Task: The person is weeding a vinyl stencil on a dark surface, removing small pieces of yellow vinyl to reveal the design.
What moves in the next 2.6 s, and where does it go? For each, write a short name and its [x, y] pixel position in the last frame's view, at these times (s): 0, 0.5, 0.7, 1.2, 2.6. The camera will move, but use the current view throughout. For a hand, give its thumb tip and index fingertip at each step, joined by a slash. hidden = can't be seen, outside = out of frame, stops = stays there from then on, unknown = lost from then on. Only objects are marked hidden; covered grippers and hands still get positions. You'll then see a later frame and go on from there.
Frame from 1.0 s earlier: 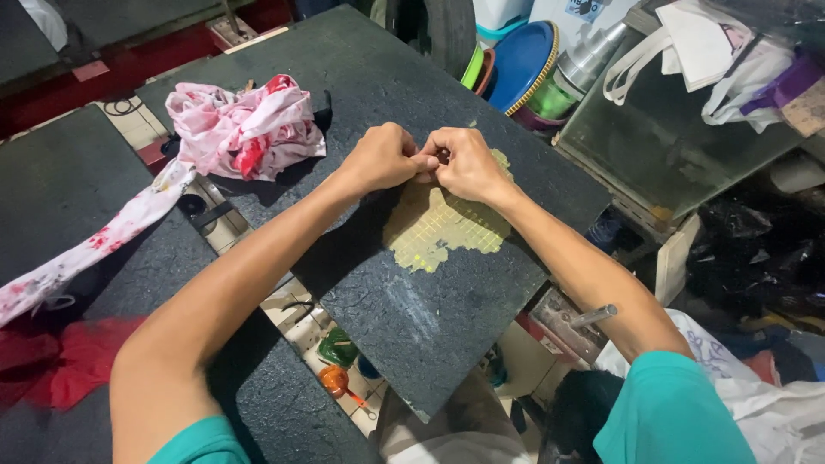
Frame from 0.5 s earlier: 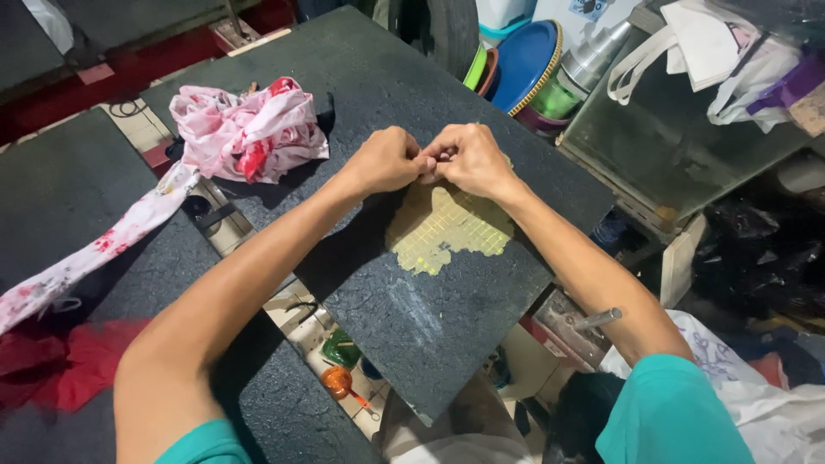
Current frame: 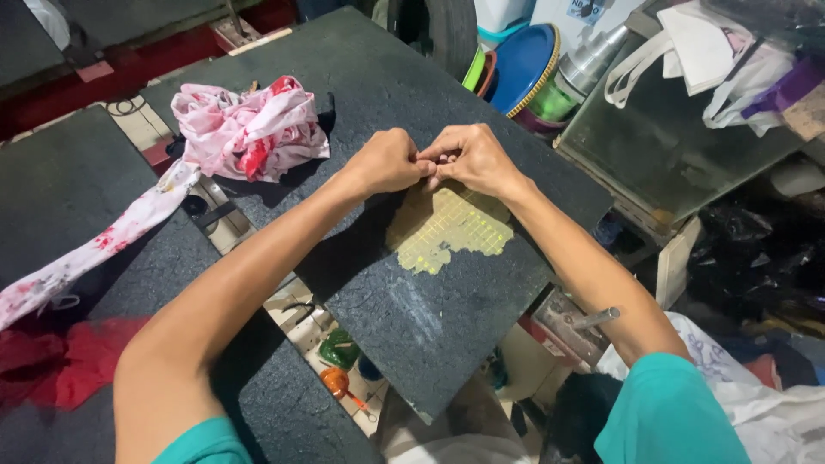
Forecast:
small yellow vinyl scrap: [432, 164] [454, 125] [449, 126] hidden hidden
right hand: [426, 182]/[419, 155] [454, 122]/[461, 96] [449, 122]/[454, 107] [466, 109]/[468, 108] [479, 108]/[469, 115]

